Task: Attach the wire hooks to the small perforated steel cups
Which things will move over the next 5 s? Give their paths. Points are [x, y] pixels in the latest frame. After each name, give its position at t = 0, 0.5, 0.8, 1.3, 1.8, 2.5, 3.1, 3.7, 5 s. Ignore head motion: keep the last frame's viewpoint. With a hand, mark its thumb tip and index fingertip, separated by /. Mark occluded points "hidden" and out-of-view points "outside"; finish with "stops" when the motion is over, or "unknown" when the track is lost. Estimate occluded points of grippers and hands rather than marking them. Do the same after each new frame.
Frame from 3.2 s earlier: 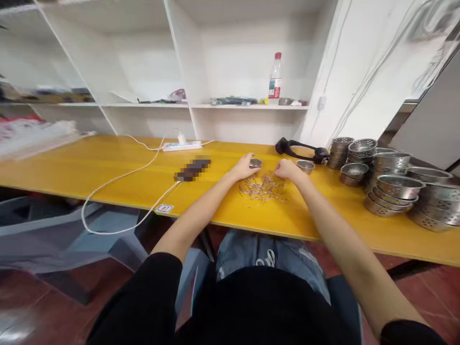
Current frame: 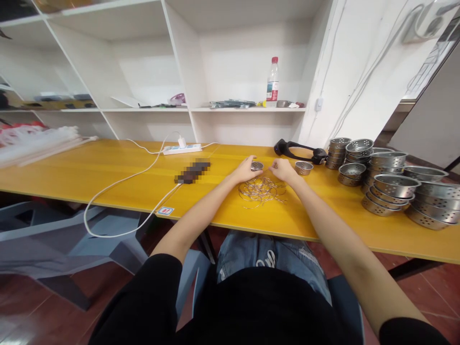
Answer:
thin wire hook: [270, 170] [266, 159] [264, 159] [257, 158] [259, 159] [254, 159] hidden hidden hidden
left hand: [262, 172]/[258, 158] [262, 165]/[264, 160] [262, 162]/[264, 165] [250, 156]/[252, 158] [257, 156]/[257, 161] [252, 158]/[251, 162] [251, 163]/[252, 165] [252, 162]/[253, 164] [254, 165]/[255, 169]
right hand: [270, 168]/[271, 169] [270, 160]/[267, 162] [267, 158]/[263, 159] [265, 160]/[262, 161] [262, 162]/[260, 164] [257, 171]/[260, 162] [254, 176]/[256, 169] [255, 176]/[258, 169] [249, 176]/[254, 158]

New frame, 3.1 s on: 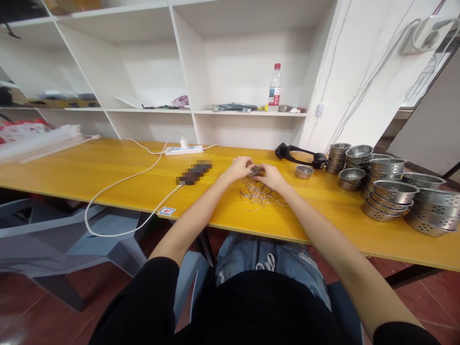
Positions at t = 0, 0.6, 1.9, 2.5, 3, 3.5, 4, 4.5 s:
right hand: [254, 178]/[256, 172] [255, 179]/[259, 172] [250, 179]/[255, 161] [252, 180]/[255, 163] [253, 180]/[255, 163] stops

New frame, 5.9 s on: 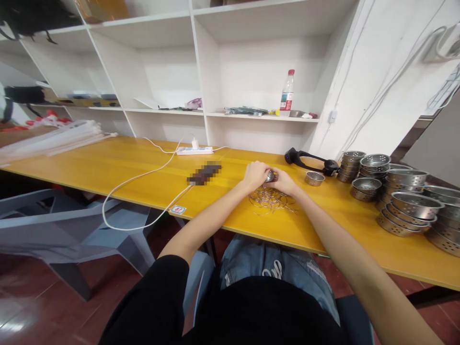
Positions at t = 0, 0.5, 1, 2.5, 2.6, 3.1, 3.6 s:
left hand: [268, 170]/[268, 172] [269, 168]/[268, 170] [268, 168]/[268, 169] [270, 186]/[271, 164] stops
right hand: [263, 186]/[262, 172] [262, 180]/[263, 173] [268, 175]/[263, 171] [269, 166]/[274, 167] stops

